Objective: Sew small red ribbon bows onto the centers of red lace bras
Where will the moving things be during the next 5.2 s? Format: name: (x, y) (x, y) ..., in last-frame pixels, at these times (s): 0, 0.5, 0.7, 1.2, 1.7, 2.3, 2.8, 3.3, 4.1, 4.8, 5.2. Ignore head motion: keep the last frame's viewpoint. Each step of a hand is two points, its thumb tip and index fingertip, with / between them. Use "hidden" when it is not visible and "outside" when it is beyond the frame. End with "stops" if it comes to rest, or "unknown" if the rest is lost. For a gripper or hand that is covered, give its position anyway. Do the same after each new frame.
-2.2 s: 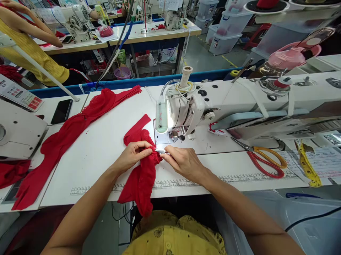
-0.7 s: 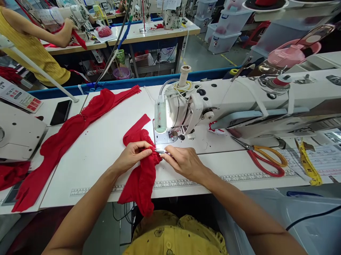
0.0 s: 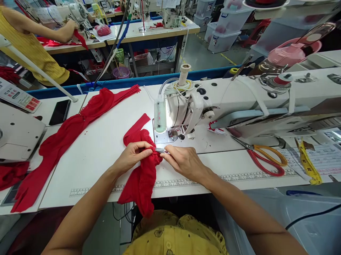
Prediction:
red lace bra: (145, 164) (145, 165) (145, 164) (145, 165) (145, 165) (145, 165) (146, 165) (145, 164) (129, 161) (145, 160) (130, 157)
pink thread snips: (164, 151) (164, 151) (164, 151) (163, 152) (163, 152) (163, 152) (164, 151) (164, 150) (157, 159) (170, 150) (168, 152)
left hand: (154, 150)/(154, 153) (153, 148)/(154, 154) (154, 148)/(154, 155) (153, 148)/(154, 155) (153, 148)/(152, 156) (153, 148)/(152, 155) (153, 147)/(153, 155) (153, 147)/(153, 155) (115, 128)/(116, 131) (161, 159)/(162, 149) (126, 125)/(125, 125)
right hand: (162, 154)/(169, 157) (162, 154)/(168, 157) (162, 154)/(169, 157) (161, 155)/(168, 158) (162, 155)/(168, 158) (162, 155)/(168, 157) (162, 154)/(169, 157) (163, 153)/(170, 156) (155, 161)/(166, 168) (170, 151)/(163, 157) (168, 158)/(161, 161)

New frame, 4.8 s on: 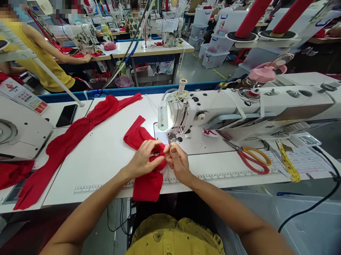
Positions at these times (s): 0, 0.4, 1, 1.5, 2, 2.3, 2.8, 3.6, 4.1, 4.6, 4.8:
red lace bra: (149, 156) (136, 153) (138, 143) (142, 138) (141, 135) (141, 136) (141, 136) (141, 136) (134, 143) (137, 172) (147, 167)
pink thread snips: (171, 147) (170, 148) (161, 148) (163, 145) (160, 145) (158, 146) (158, 146) (158, 143) (164, 148) (162, 156) (174, 157)
left hand: (162, 156)/(163, 147) (133, 125)/(132, 125) (147, 155)/(145, 154) (154, 145)/(152, 148) (150, 139)/(149, 144) (150, 141)/(149, 145) (150, 141)/(150, 145) (150, 142)/(149, 146) (135, 149)/(136, 146) (145, 159)/(146, 155) (149, 168)/(148, 166)
right hand: (172, 147)/(165, 153) (170, 152)/(164, 157) (153, 149)/(149, 146) (157, 145)/(154, 146) (158, 147)/(161, 150) (157, 148)/(163, 154) (156, 148)/(163, 155) (158, 146)/(162, 153) (160, 148)/(154, 149) (146, 164)/(150, 165) (156, 164)/(159, 163)

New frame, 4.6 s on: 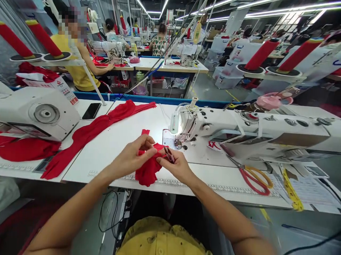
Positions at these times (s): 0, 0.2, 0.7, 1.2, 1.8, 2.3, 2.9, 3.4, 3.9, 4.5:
red lace bra: (149, 162) (157, 160) (162, 166) (165, 166) (165, 166) (166, 169) (165, 169) (166, 170) (166, 165) (162, 164)
pink thread snips: (169, 154) (180, 156) (187, 165) (190, 161) (192, 165) (190, 171) (193, 172) (192, 165) (192, 166) (182, 159)
left hand: (157, 152)/(157, 150) (159, 160)/(158, 159) (170, 160)/(167, 165) (172, 161)/(171, 166) (176, 160)/(171, 165) (179, 160)/(173, 167) (178, 159)/(173, 166) (181, 159)/(176, 166) (181, 165)/(174, 169) (172, 162)/(172, 160)
right hand: (157, 157)/(158, 160) (165, 159)/(166, 160) (172, 167)/(173, 168) (177, 163)/(176, 165) (177, 164)/(177, 164) (181, 167)/(178, 167) (181, 168)/(179, 170) (179, 163)/(180, 166) (179, 166)/(177, 165) (173, 160)/(176, 165)

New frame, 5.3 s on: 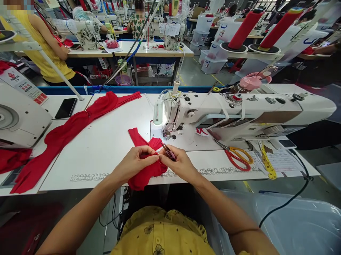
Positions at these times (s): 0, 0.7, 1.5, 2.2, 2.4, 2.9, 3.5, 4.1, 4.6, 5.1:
red lace bra: (148, 163) (107, 114) (144, 127) (142, 125) (142, 124) (141, 123) (141, 120) (140, 120) stops
pink thread snips: (169, 152) (183, 151) (195, 144) stops
left hand: (161, 156)/(156, 158) (108, 77)/(103, 82) (157, 145)/(162, 145) (155, 142)/(163, 143) (156, 140)/(164, 141) (158, 137)/(164, 138) (156, 140)/(166, 136) stops
right hand: (158, 154)/(162, 159) (175, 150)/(174, 153) (175, 145)/(170, 142) (171, 140)/(168, 141) (173, 139)/(174, 145) (176, 138)/(177, 146) (176, 139)/(178, 146) (177, 139)/(178, 146) (177, 139)/(179, 147) (181, 133)/(177, 137)

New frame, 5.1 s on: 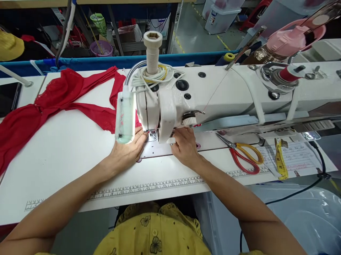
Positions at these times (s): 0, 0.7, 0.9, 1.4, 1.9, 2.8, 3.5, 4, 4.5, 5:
red lace bra: (107, 116) (100, 113) (94, 145) (121, 187) (151, 185) (155, 179) (153, 172) (146, 169) (147, 159) (147, 157)
right hand: (172, 134)/(167, 139) (160, 145)/(158, 148) (146, 167)/(143, 170) (152, 196)/(150, 197) (172, 170)/(168, 160) (161, 183)/(156, 174) (181, 162)/(179, 154) (152, 176)/(148, 169) (152, 170)/(149, 156) (153, 168)/(150, 154)

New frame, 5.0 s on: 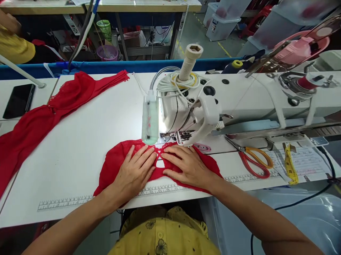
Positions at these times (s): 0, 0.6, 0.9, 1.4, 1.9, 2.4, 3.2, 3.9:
left hand: (152, 166)/(158, 154) (150, 167)/(156, 159) (150, 166)/(156, 159) (150, 168)/(156, 160) (153, 166)/(158, 161) (152, 166)/(160, 155) stops
right hand: (165, 170)/(162, 156) (169, 161)/(161, 155) (160, 151)/(158, 154) (171, 161)/(170, 161) (162, 165)/(160, 157) (162, 167)/(160, 155) stops

